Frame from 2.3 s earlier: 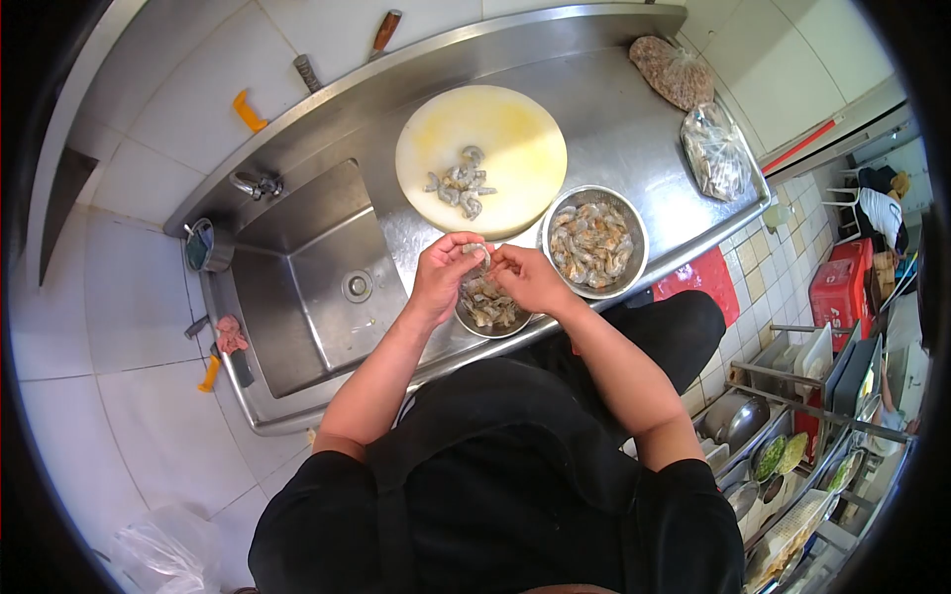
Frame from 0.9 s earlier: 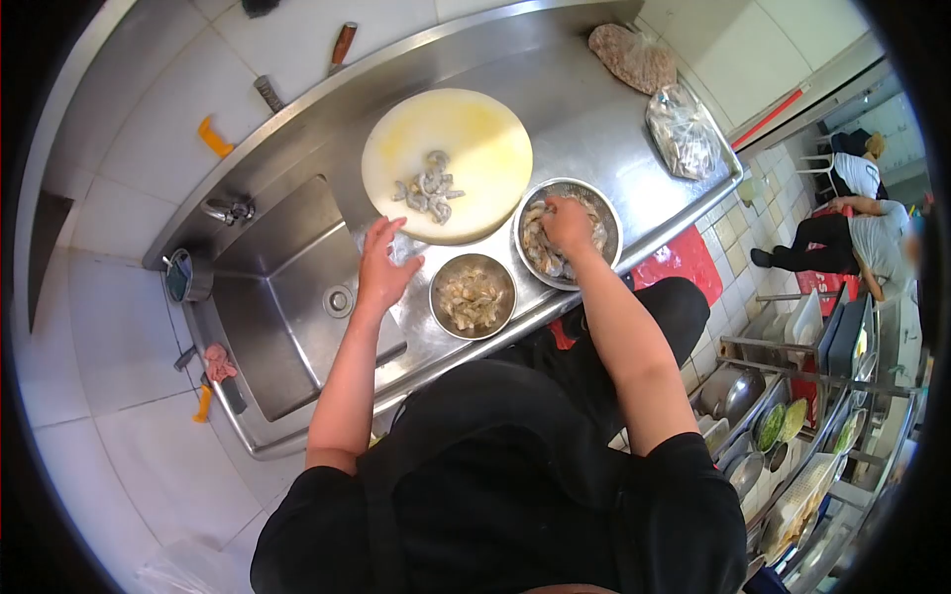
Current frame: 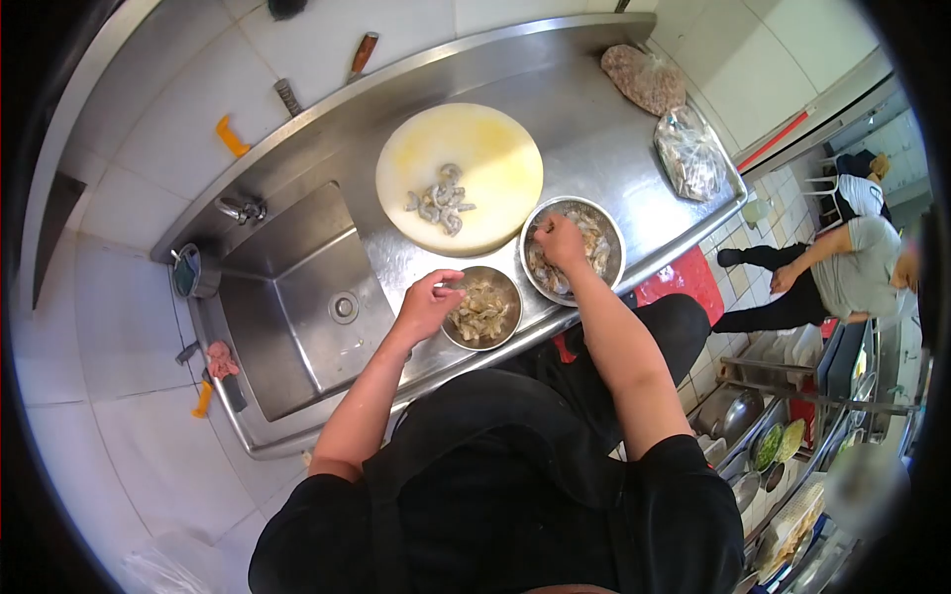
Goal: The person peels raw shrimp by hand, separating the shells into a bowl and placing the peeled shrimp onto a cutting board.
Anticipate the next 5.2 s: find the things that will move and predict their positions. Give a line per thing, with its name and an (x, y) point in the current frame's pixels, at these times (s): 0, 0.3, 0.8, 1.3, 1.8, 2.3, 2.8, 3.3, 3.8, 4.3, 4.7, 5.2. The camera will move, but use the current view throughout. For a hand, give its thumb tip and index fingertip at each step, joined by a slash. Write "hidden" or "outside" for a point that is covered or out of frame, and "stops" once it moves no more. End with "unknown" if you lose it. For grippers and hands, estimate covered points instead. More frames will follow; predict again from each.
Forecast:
raw shrimp: (544, 227) (511, 238) (484, 284) (473, 290) (451, 276) (465, 269) (477, 272) (468, 279) (468, 289) (454, 280) (448, 273) (465, 281)
left hand: (462, 290)/(459, 274) (483, 252)/(484, 242) (473, 290)/(476, 280) (464, 292)/(466, 281) (445, 276)/(446, 261) (451, 281)/(454, 263) (469, 285)/(468, 270) (468, 289)/(466, 277) (469, 296)/(466, 285) (447, 285)/(445, 279) (449, 280)/(445, 273) (466, 284)/(461, 278)
right hand: (538, 227)/(545, 221) (531, 231)/(531, 231) (490, 288)/(487, 281) (473, 298)/(475, 295) (479, 304)/(471, 294) (467, 277)/(463, 258) (483, 272)/(478, 264) (484, 273)/(479, 267) (479, 288)/(471, 273) (481, 274)/(478, 275) (478, 293)/(470, 285) (474, 278)/(475, 273)

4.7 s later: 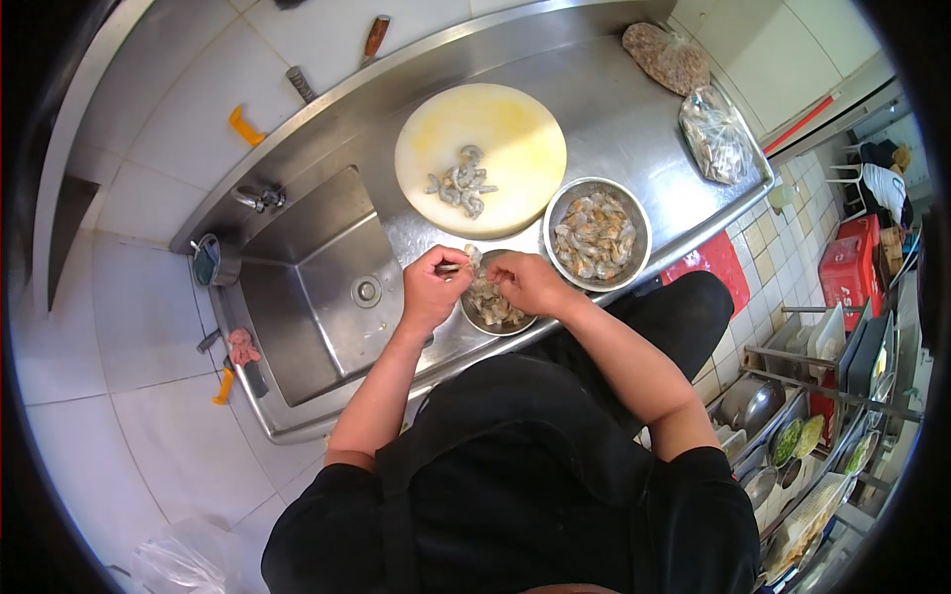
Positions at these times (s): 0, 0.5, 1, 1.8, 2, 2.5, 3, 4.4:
raw shrimp: (468, 257) (486, 265) (483, 276) (487, 264) (469, 260) (478, 264) (479, 271) (486, 261)
left hand: (469, 264)/(465, 257) (487, 268)/(482, 262) (475, 285)/(476, 276) (472, 262)/(479, 252) (466, 260)/(472, 250) (468, 264)/(470, 253) (477, 266)/(480, 258) (490, 264)/(491, 242)
right hand: (499, 278)/(492, 269) (495, 262)/(496, 257) (511, 252)/(506, 248) (499, 258)/(496, 253) (516, 256)/(509, 255) (490, 276)/(488, 264) (491, 265)/(488, 262) (495, 254)/(493, 255)

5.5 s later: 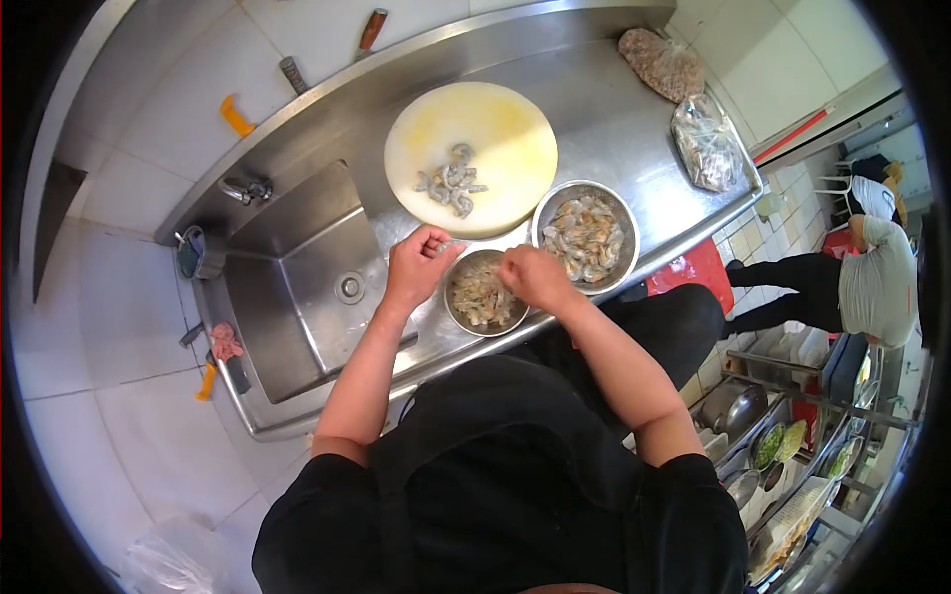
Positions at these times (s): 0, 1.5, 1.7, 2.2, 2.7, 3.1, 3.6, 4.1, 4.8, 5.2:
raw shrimp: (449, 245) (457, 206) stops
raw shrimp: hidden (495, 262) (493, 260) (490, 258) (491, 262) (487, 268) (485, 274) (460, 257) (456, 253) (480, 262)
left hand: (456, 245)/(446, 240) (495, 262)/(495, 252) (490, 263)/(493, 251) (486, 255)/(490, 245) (492, 259)/(492, 251) (484, 265)/(487, 258) (483, 271)/(491, 258) (463, 258)/(459, 250) (460, 254)/(463, 248) (479, 264)/(474, 252)
right hand: (496, 273)/(505, 268) (505, 259)/(505, 257) (501, 262)/(500, 259) (499, 260)/(501, 258) (498, 264)/(502, 262) (497, 265)/(497, 265) (499, 256)/(496, 272) (493, 279)/(493, 269) (490, 284)/(498, 283) (485, 262)/(488, 259)

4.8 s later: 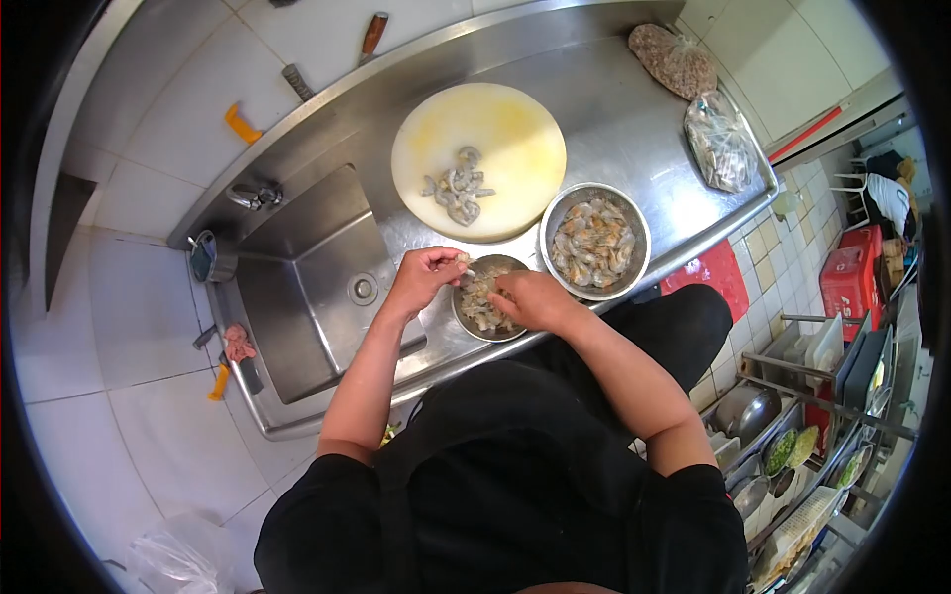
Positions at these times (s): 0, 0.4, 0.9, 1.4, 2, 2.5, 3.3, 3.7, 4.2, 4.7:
raw shrimp: (461, 260) (485, 269) (447, 214) hidden hidden hidden hidden hidden hidden hidden
raw shrimp: hidden hidden hidden hidden (537, 258) (503, 259) (488, 256) (500, 261) (500, 263) (479, 269)
left hand: (464, 261)/(468, 255) (484, 271)/(479, 259) (462, 224)/(457, 207) (469, 234)/(460, 207) (523, 261)/(532, 262) (499, 266)/(500, 261) (476, 266)/(474, 252) (490, 273)/(488, 260) (489, 271)/(494, 248) (471, 278)/(480, 261)
right hand: (495, 291)/(504, 290) (490, 269)/(493, 265) (514, 279)/(512, 274) (573, 268)/(584, 268) (543, 241)/(543, 250) (504, 266)/(512, 271) (488, 258)/(486, 246) (498, 258)/(496, 251) (500, 260)/(502, 249) (503, 266)/(497, 263)

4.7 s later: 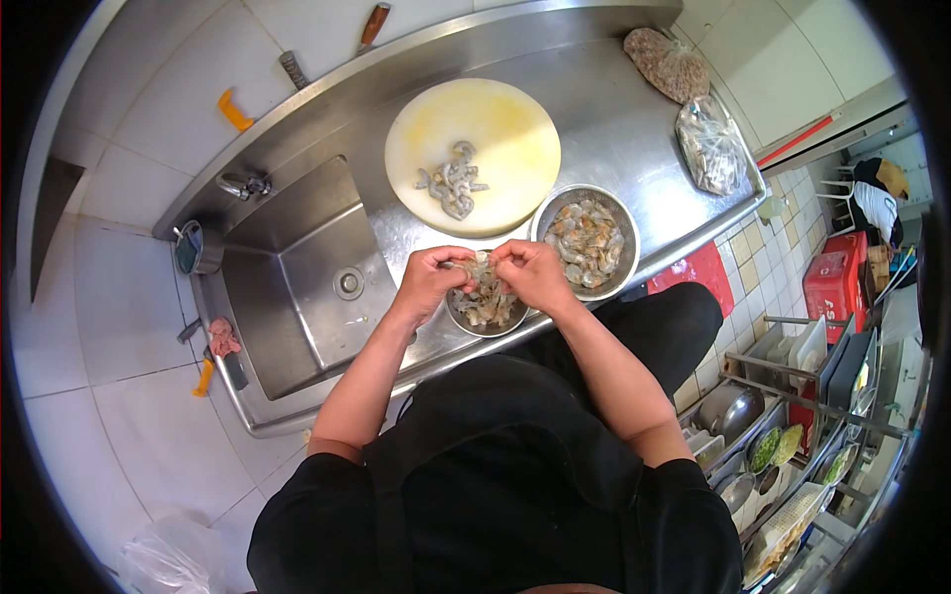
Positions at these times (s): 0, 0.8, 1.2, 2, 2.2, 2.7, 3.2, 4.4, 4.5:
raw shrimp: (474, 263) (473, 269) (477, 262) (455, 256) (450, 252) (471, 268) (456, 271) (470, 267) (467, 264)
left hand: (467, 272)/(475, 255) (467, 277)/(482, 244) (470, 258)/(464, 242) (453, 256)/(453, 237) (443, 254)/(446, 237) (473, 271)/(474, 260) (458, 275)/(461, 261) (466, 268)/(470, 259) (459, 262)/(468, 253)
right hand: (498, 261)/(492, 257) (493, 262)/(490, 256) (495, 275)/(484, 265) (493, 265)/(500, 273) (490, 280)/(495, 275) (479, 273)/(484, 264) (488, 272)/(495, 270) (482, 268)/(478, 266) (486, 261)/(482, 263)

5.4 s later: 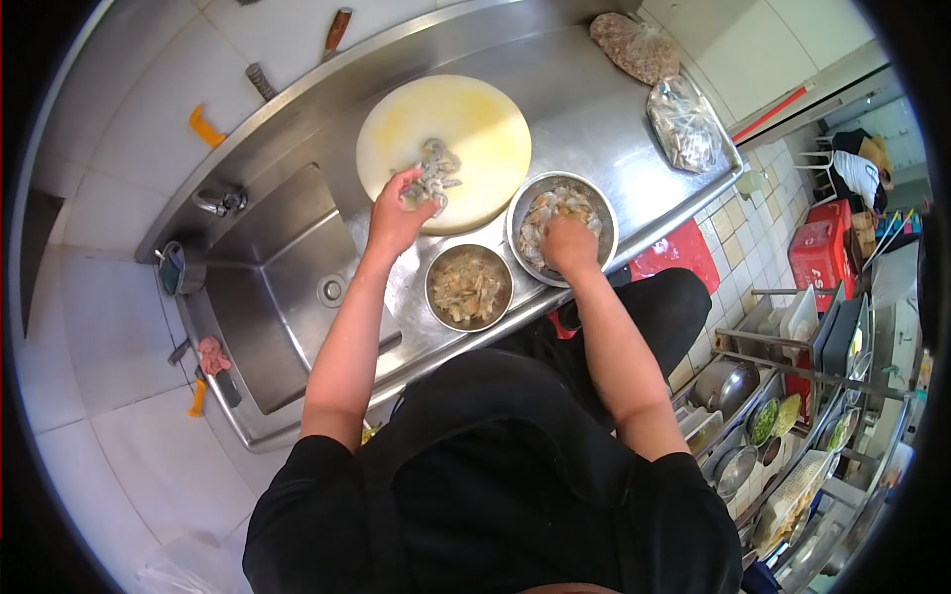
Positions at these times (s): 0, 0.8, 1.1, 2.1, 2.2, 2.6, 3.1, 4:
raw shrimp: hidden (534, 223) (489, 243) (452, 265) (453, 265) (455, 272) (456, 267) (449, 262)
left hand: (437, 199)/(421, 171) (529, 227)/(534, 204) (489, 238)/(489, 237) (450, 271)/(447, 259) (449, 268)/(447, 258) (452, 271)/(452, 265) (454, 266)/(454, 253) (446, 256)/(449, 249)
right hand: (545, 231)/(545, 228) (546, 220)/(542, 231) (499, 239)/(501, 248) (459, 272)/(464, 265) (459, 270)/(464, 265) (464, 263)/(468, 265) (471, 252)/(469, 261) (464, 274)/(472, 272)

